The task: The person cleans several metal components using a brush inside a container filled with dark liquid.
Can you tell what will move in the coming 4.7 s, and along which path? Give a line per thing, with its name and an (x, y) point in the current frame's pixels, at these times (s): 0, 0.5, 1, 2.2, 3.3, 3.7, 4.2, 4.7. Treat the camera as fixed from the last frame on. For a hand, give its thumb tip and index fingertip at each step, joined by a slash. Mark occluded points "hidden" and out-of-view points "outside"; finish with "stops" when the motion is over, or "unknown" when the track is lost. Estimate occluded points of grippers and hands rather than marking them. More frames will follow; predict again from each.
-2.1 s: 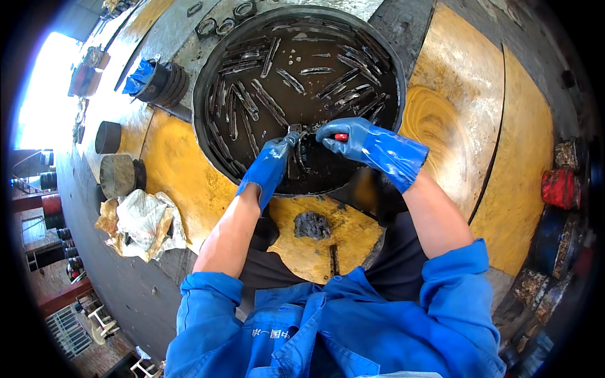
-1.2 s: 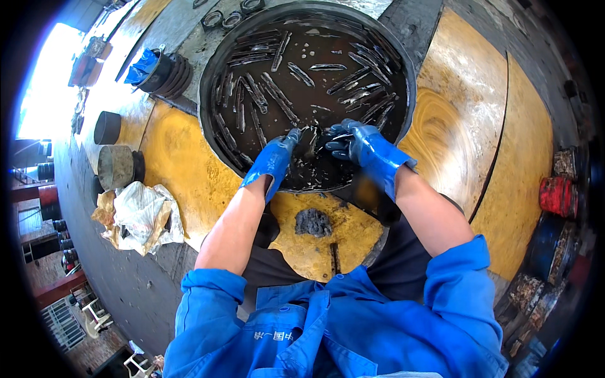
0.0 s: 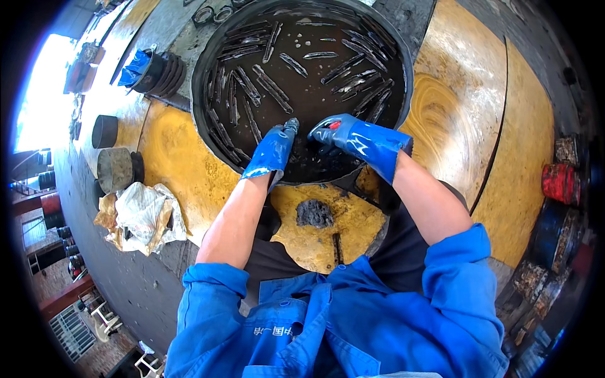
red-handled paintbrush: (320, 135) (314, 138) (321, 152) (329, 131) (316, 157) (321, 142) (331, 115) (337, 102)
square metal bearing housing: (297, 146) (295, 146) (297, 146) (287, 144) (297, 147) (293, 144) (294, 132) (299, 134)
left hand: (291, 123)/(288, 130) (291, 122)/(292, 130) (290, 124)/(287, 133) (282, 122)/(289, 134) (307, 133)/(302, 128) (306, 146)/(303, 134) (293, 124)/(301, 124) (304, 127)/(303, 131)
right hand: (312, 133)/(307, 135) (312, 140)/(309, 140) (327, 161)/(320, 157) (334, 124)/(327, 123) (326, 167)/(317, 164) (334, 149)/(325, 142) (334, 121)/(327, 118) (338, 93)/(337, 101)

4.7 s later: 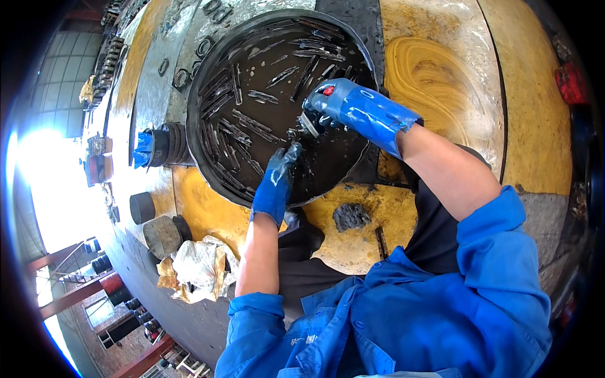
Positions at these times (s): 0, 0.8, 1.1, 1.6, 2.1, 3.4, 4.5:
red-handled paintbrush: (314, 112) (303, 152) (304, 173) (297, 130) (297, 121) (281, 97) (274, 149)
square metal bearing housing: (297, 153) (288, 161) (285, 163) (289, 159) (280, 147) (252, 127) (256, 132)
left hand: (297, 146)/(302, 148) (277, 150)/(289, 150) (273, 149)/(283, 152) (277, 148)/(292, 145) (287, 149)/(288, 152) (244, 157)/(243, 156) (228, 145)/(245, 133)
right hand: (310, 103)/(314, 110) (302, 150)/(301, 152) (307, 176)/(305, 177) (301, 137)/(293, 136) (300, 113)/(297, 114) (300, 73)/(293, 76) (287, 153)/(275, 151)

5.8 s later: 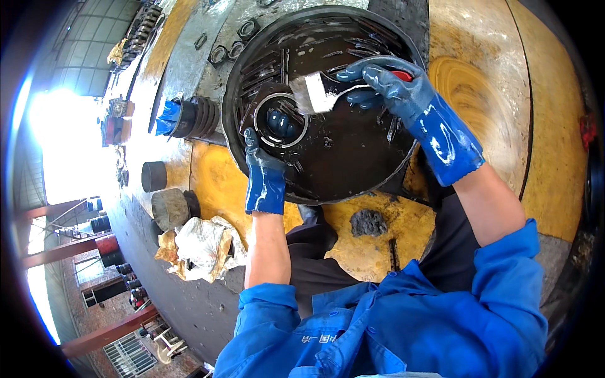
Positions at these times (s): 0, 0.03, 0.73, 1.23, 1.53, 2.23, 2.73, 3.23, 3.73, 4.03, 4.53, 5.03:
red-handled paintbrush: (338, 87) (336, 84) (311, 103) (309, 125) (328, 134) (342, 129) (361, 105) (375, 103) (379, 111) (375, 117) (384, 118) (367, 130)
square metal bearing housing: (282, 121) (281, 119) (292, 116) (300, 123) (312, 132) (311, 135) (294, 116) (322, 119) (333, 120) (340, 127) (357, 132) (350, 145)
left hand: (248, 128)/(264, 111) (247, 128)/(263, 111) (265, 128)/(290, 117) (266, 124)/(286, 117) (276, 126)/(285, 122) (283, 127)/(291, 125) (263, 129)/(280, 117) (294, 118)/(313, 102) (304, 115)/(328, 100) (316, 118)/(335, 105) (351, 143)/(366, 140) (353, 152)/(364, 151)
right hand: (363, 72)/(354, 74) (363, 67)/(353, 70) (326, 94)/(319, 91) (321, 105)/(313, 110) (336, 124)/(327, 128) (359, 145)/(344, 141) (364, 96)/(357, 98) (356, 93)/(357, 105) (357, 101)/(360, 112) (352, 113)/(365, 128) (368, 119)/(380, 129) (349, 130)/(370, 142)

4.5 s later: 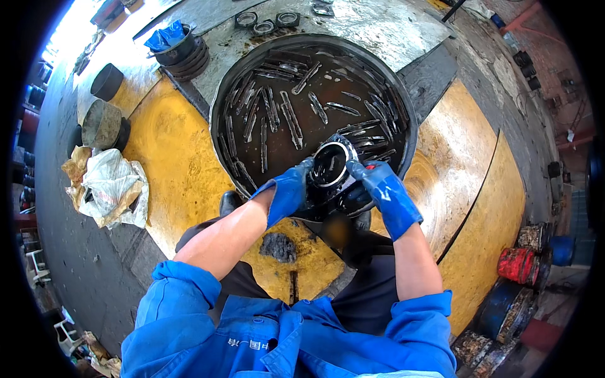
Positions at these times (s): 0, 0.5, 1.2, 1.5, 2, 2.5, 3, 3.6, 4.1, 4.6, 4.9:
red-handled paintbrush: (361, 170) (347, 172) (347, 168) (371, 141) (353, 135) (333, 155) (338, 176) (350, 149) (357, 127) (356, 135) (347, 148)
square metal bearing housing: (331, 167) (323, 175) (307, 153) (307, 150) (305, 152) (293, 143) (295, 139) (302, 151) (305, 148) (306, 138) (306, 126)
left hand: (320, 172)/(333, 177) (319, 182)/(328, 186) (307, 162)/(314, 165) (306, 159)/(310, 163) (310, 164)/(312, 168) (300, 159)/(304, 161) (293, 152)/(300, 156) (296, 151)/(304, 160) (301, 149)/(312, 158) (305, 143)/(320, 153) (306, 135)/(324, 146)
right hand: (349, 163)/(351, 176) (336, 163)/(341, 182) (354, 181)/(351, 174) (388, 146)/(386, 134) (360, 128)/(354, 125) (333, 161)/(328, 152) (341, 191)/(336, 183) (359, 133)/(349, 133) (380, 125)/(372, 123) (384, 129)/(373, 124) (375, 140)/(363, 138)

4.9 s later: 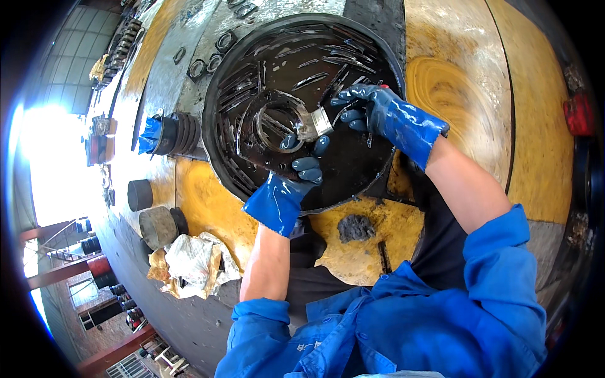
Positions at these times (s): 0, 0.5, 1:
red-handled paintbrush: (333, 115) (315, 128) (318, 125)
square metal bearing housing: (279, 129) (283, 129) (292, 136)
left hand: (286, 135)/(308, 132) (290, 133)/(305, 133) (300, 142)/(307, 145)
right hand: (351, 88)/(341, 95) (332, 140)/(320, 128) (340, 154)/(327, 150)

